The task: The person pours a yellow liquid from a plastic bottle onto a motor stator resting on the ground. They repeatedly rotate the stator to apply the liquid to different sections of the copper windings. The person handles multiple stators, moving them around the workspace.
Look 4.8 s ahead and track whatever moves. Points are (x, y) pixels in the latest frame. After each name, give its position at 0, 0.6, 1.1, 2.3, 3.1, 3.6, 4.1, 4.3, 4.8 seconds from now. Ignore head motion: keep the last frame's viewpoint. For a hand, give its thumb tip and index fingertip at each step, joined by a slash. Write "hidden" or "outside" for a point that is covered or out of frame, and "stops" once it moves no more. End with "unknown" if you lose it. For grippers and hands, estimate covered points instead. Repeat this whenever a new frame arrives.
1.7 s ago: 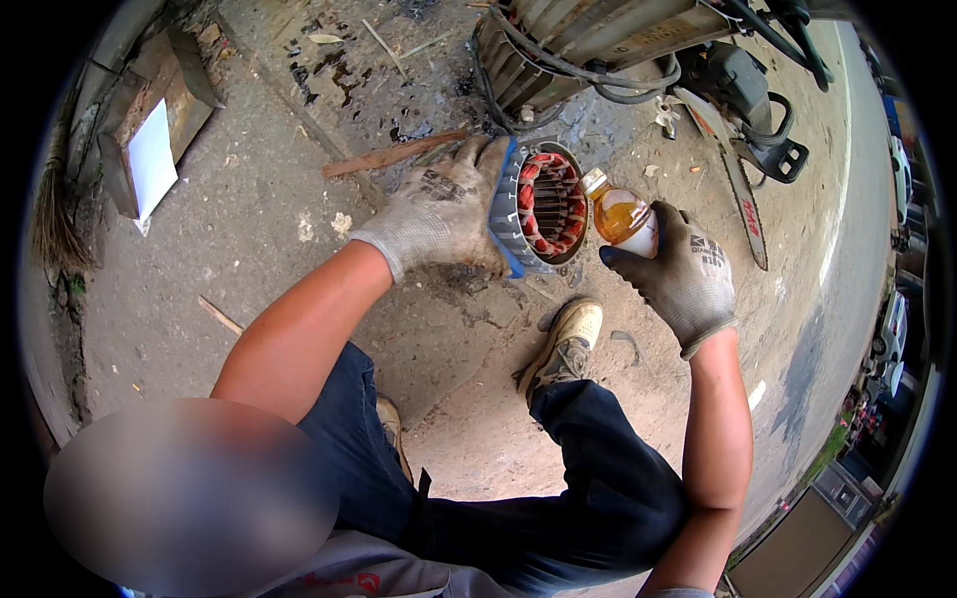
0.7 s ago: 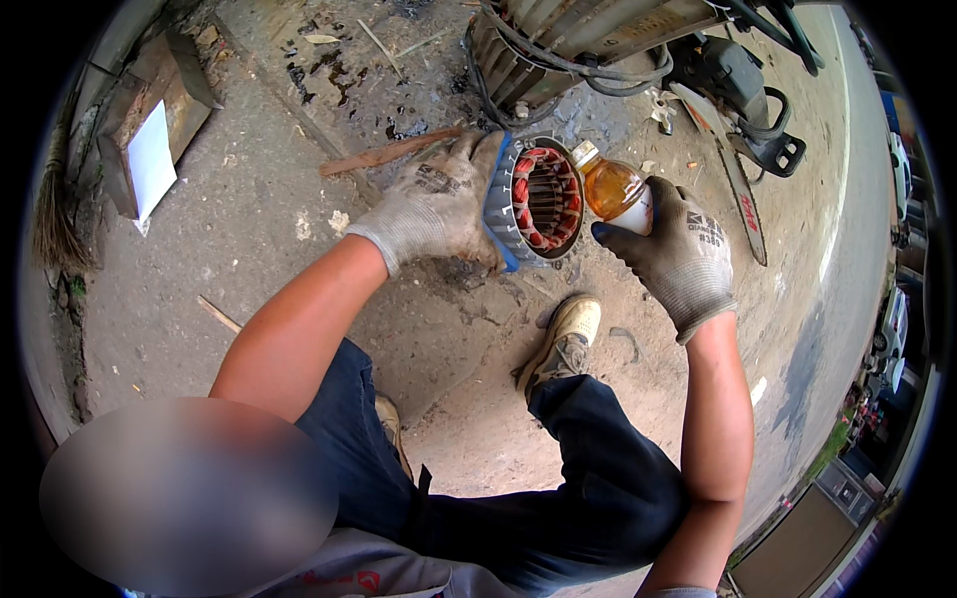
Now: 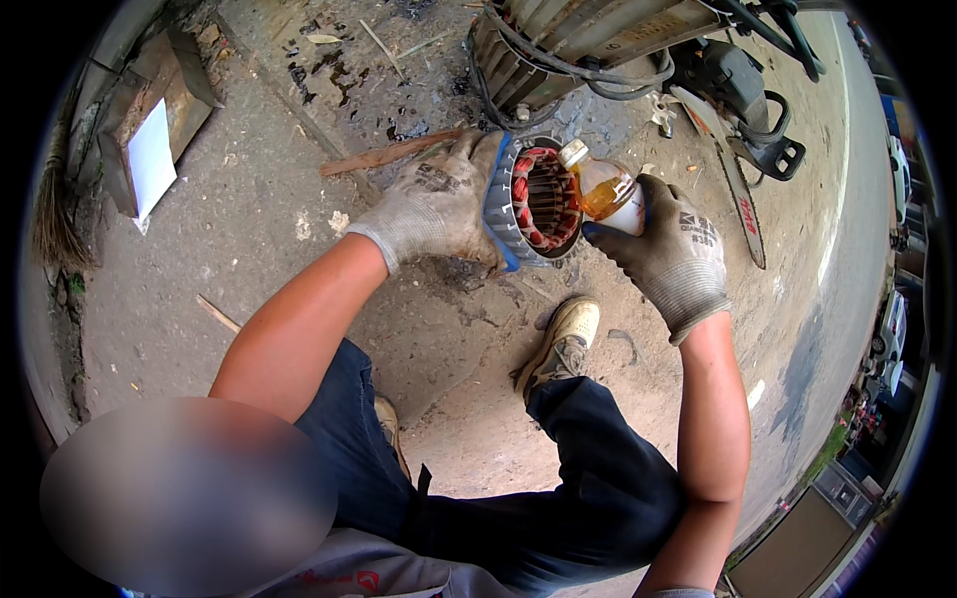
plastic bottle of yellow liquid: (609, 193) (609, 193) (609, 186) (620, 202) (616, 200) (614, 197) (623, 210) (628, 214) (621, 264)
right hand: (599, 234)/(637, 194) (602, 237)/(639, 195) (593, 227)/(632, 192) (613, 240)/(650, 209) (608, 240)/(643, 208) (606, 236)/(643, 204) (614, 250)/(650, 219) (623, 255)/(656, 223) (610, 307)/(645, 268)

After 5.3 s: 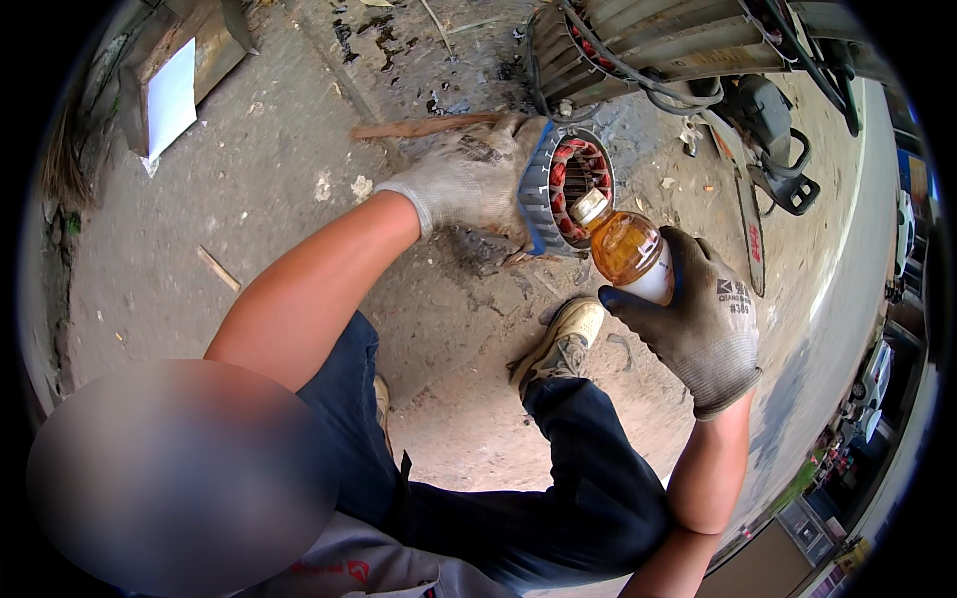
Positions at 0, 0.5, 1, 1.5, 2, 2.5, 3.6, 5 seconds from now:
finned motor stator with copper windings: (564, 190) (564, 191) (563, 187) (558, 183) (548, 176) stops
left hand: (533, 250)/(529, 124) (537, 254)/(532, 118) (534, 251)/(529, 112) (526, 235)/(527, 113) (516, 229)/(514, 107) (497, 223)/(506, 119) (502, 224)/(511, 109) (501, 217)/(510, 112)

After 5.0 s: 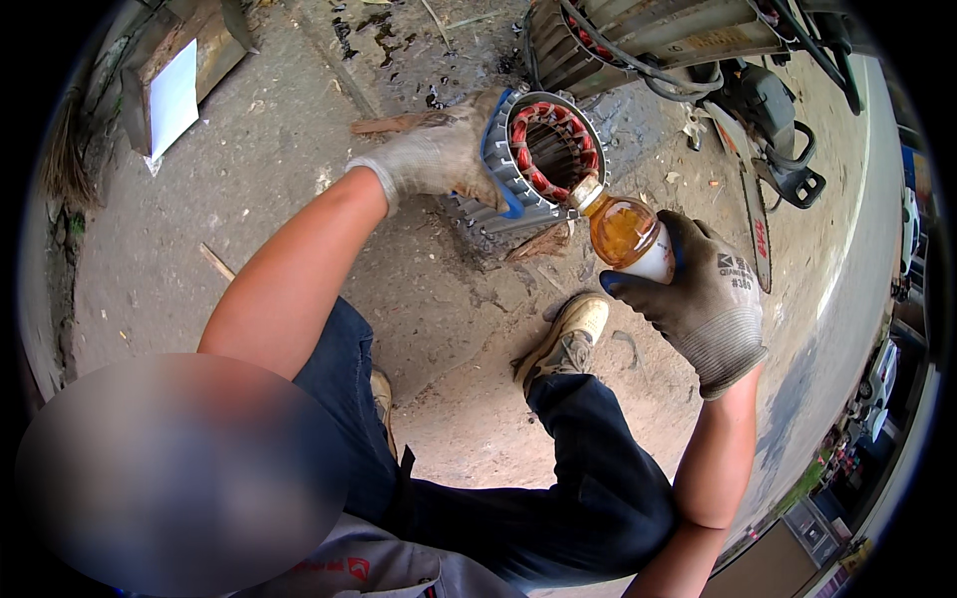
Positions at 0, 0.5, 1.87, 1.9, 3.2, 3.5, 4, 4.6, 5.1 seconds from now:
finned motor stator with copper windings: (541, 164) (547, 167) (562, 199) (562, 198) (562, 197) (559, 196) (560, 194) (560, 192) (550, 187)
plastic bottle of yellow liquid: (627, 235) (613, 231) (616, 211) (616, 211) (627, 188) (633, 185) (638, 184) (643, 187) (647, 202)
left hand: (500, 210)/(509, 104) (511, 219)/(522, 102) (527, 250)/(543, 122) (526, 250)/(542, 121) (519, 253)/(538, 116) (516, 255)/(535, 116) (515, 253)/(532, 116) (509, 249)/(528, 114) (505, 252)/(523, 120)
right hand: (620, 290)/(659, 221) (611, 285)/(646, 227) (615, 263)/(646, 222) (615, 263)/(646, 222) (624, 243)/(657, 185) (627, 238)/(666, 183) (627, 231)/(663, 199) (632, 230)/(668, 207) (625, 241)/(657, 206)

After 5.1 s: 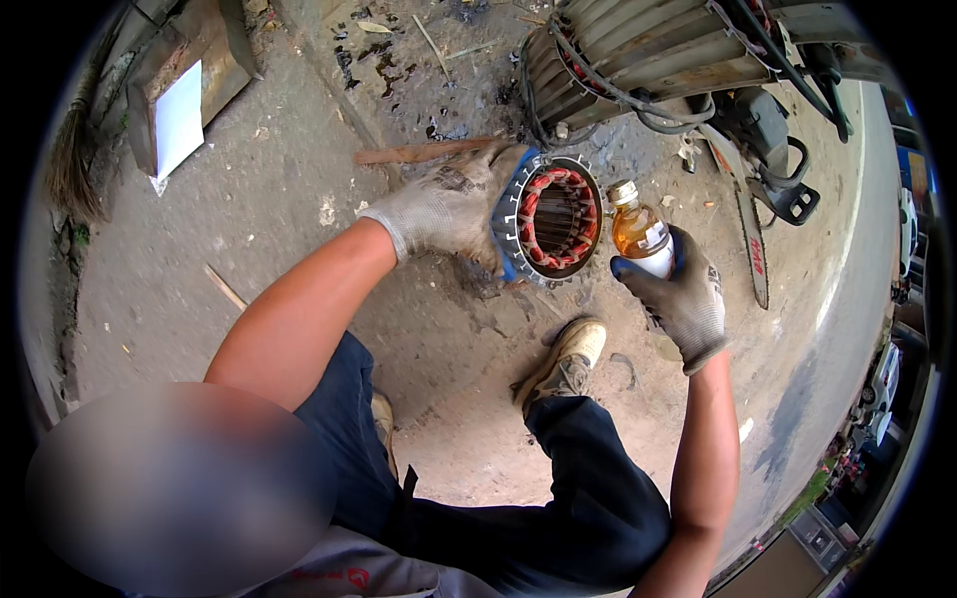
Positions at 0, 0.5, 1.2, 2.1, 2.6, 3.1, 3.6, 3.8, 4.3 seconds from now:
finned motor stator with copper windings: (549, 220) (523, 215) (490, 226) (506, 238) (512, 193) (521, 210) (545, 228) (538, 229) (547, 239)
plastic bottle of yellow liquid: (641, 235) (684, 166) (677, 141) (673, 141) (673, 141) (673, 141) (689, 146) (714, 189) (644, 303)
left hand: (505, 283)/(523, 153) (456, 278)/(489, 172) (437, 280)/(465, 164) (453, 302)/(472, 196) (469, 159)/(470, 119) (477, 294)/(493, 160) (516, 307)/(510, 157) (509, 304)/(499, 160) (517, 290)/(501, 168)
right hand: (622, 271)/(653, 235) (670, 163)/(686, 151) (657, 148)/(664, 136) (521, 299)/(555, 231) (483, 297)/(497, 265) (649, 198)/(672, 186) (683, 134)/(692, 127) (709, 184)/(722, 170) (638, 344)/(673, 274)

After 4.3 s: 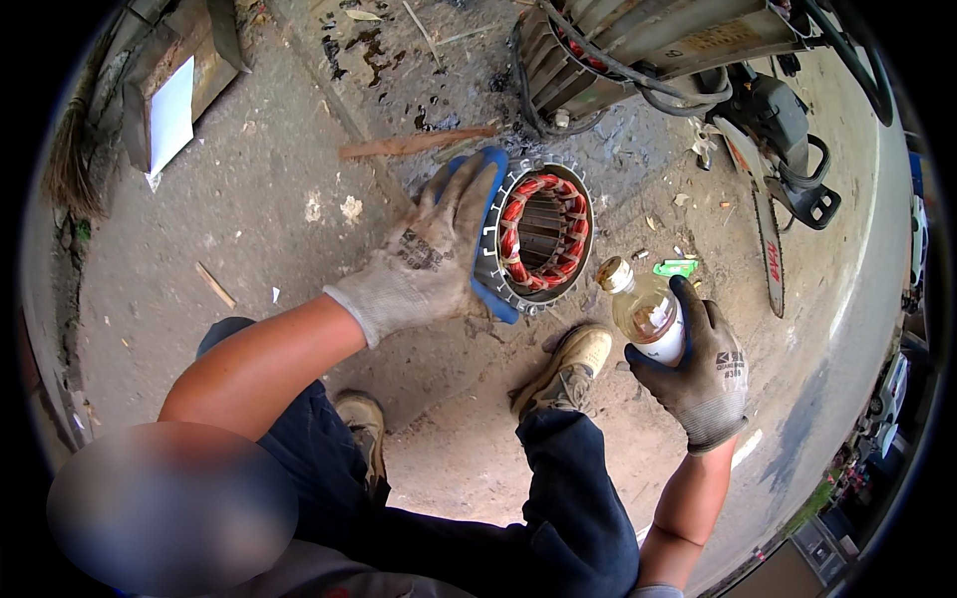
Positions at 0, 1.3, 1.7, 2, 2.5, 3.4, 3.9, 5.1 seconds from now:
plastic bottle of yellow liquid: (648, 314) (634, 312) (635, 303) (631, 302) (636, 300) (635, 271) (640, 268) (636, 245)
left hand: (506, 295)/(486, 158) (504, 252)/(506, 165) (491, 253)/(505, 165) (496, 280)/(503, 162) (498, 265)/(500, 161) (502, 267)/(497, 155) (517, 277)/(503, 152) (513, 266)/(503, 146)
right hand: (641, 357)/(682, 279) (642, 360)/(677, 279) (641, 348)/(679, 269) (638, 349)/(676, 269) (642, 346)/(680, 268) (643, 319)/(682, 244) (646, 313)/(685, 242) (640, 293)/(683, 221)

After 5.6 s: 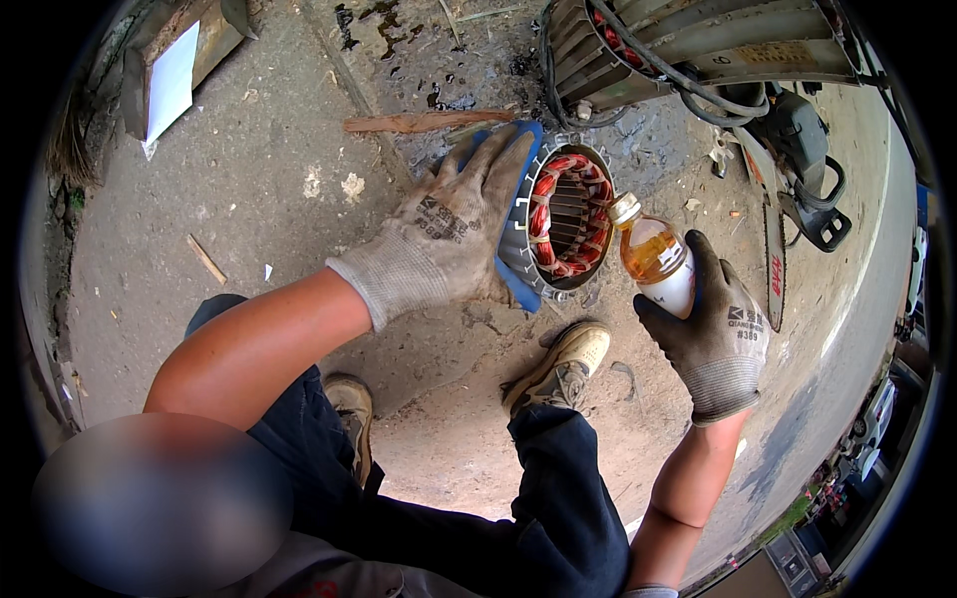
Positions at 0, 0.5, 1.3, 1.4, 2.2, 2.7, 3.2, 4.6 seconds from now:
finned motor stator with copper windings: (558, 218) (557, 209) hidden hidden (560, 209) (561, 211) (561, 206) (555, 189)
plastic bottle of yellow liquid: (656, 256) (666, 231) (665, 231) (662, 237) (667, 249) (670, 259) (668, 250) (651, 192)
right hand: (650, 301)/(700, 234) (661, 280)/(710, 217) (659, 280)/(705, 216) (659, 283)/(704, 218) (664, 298)/(710, 231) (664, 307)/(710, 244) (661, 299)/(709, 231) (647, 247)/(689, 187)

